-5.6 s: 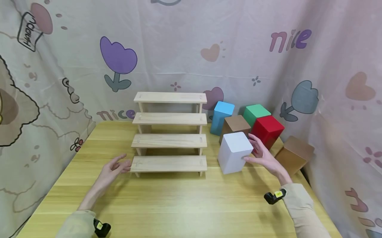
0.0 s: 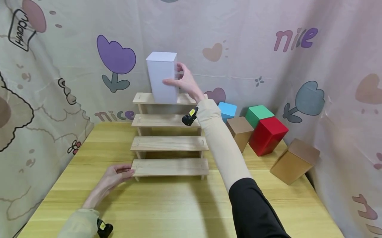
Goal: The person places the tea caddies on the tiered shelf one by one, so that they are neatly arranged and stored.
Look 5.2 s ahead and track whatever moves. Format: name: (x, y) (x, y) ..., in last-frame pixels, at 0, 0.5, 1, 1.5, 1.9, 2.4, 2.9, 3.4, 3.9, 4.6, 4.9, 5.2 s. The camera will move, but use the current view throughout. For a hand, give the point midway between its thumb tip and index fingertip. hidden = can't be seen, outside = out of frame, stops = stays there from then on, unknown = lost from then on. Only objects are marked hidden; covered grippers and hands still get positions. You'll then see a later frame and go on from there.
white tea caddy: (163, 77) (158, 77) (156, 76) stops
right hand: (164, 70) (161, 70) (159, 69) (158, 69) (159, 69) (161, 69) (174, 75) (208, 92) (240, 114) (242, 133) (241, 133) (239, 132)

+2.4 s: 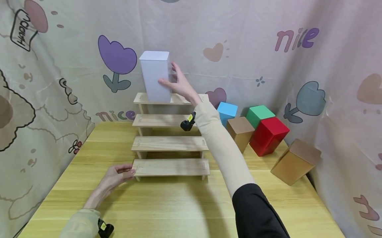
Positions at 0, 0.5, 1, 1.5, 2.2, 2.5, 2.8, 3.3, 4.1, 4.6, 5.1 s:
gold tea caddy: (241, 134) (241, 134) (241, 134) (241, 134) (241, 134) (241, 134) (241, 134) (239, 137) (236, 137) (234, 136) (233, 130)
right hand: (162, 69) (175, 75) (209, 92) (241, 115) (242, 133) (242, 133) (239, 132) (239, 131) (240, 130) (242, 127) (242, 118)

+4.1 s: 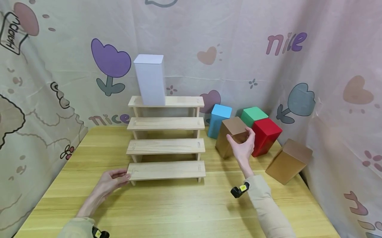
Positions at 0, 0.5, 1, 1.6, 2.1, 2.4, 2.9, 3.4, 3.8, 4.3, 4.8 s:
gold tea caddy: (232, 138) (230, 135) (228, 129) (228, 113) (223, 96) (214, 89) (201, 80) (188, 80) (185, 80) stops
right hand: (235, 131) (236, 128) (236, 120) (238, 100) (232, 80) (223, 71) (207, 61) (193, 61) (190, 62) stops

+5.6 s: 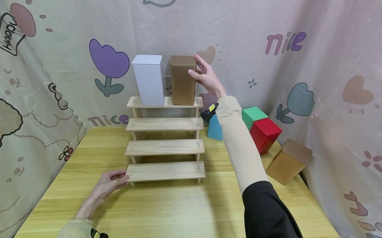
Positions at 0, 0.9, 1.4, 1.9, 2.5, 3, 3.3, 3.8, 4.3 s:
right hand: (187, 62) (188, 61) (192, 62) (203, 75) (227, 102) (258, 125) (277, 136) (291, 148) (293, 152)

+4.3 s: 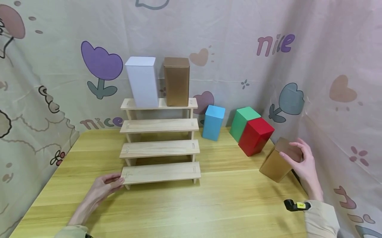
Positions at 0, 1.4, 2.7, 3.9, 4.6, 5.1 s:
gold tea caddy: (281, 160) (255, 158) (242, 144) (225, 119) (203, 112) (183, 111)
right hand: (285, 150) (263, 153) (248, 136) (230, 106) (205, 98) (184, 97)

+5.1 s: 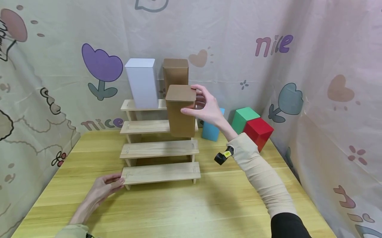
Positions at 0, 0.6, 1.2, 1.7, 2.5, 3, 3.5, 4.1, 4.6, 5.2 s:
gold tea caddy: (181, 111) (159, 112) (145, 114) (141, 114) (140, 112) stops
right hand: (182, 98) (159, 98) (143, 100) (139, 100) (139, 99) (140, 98) stops

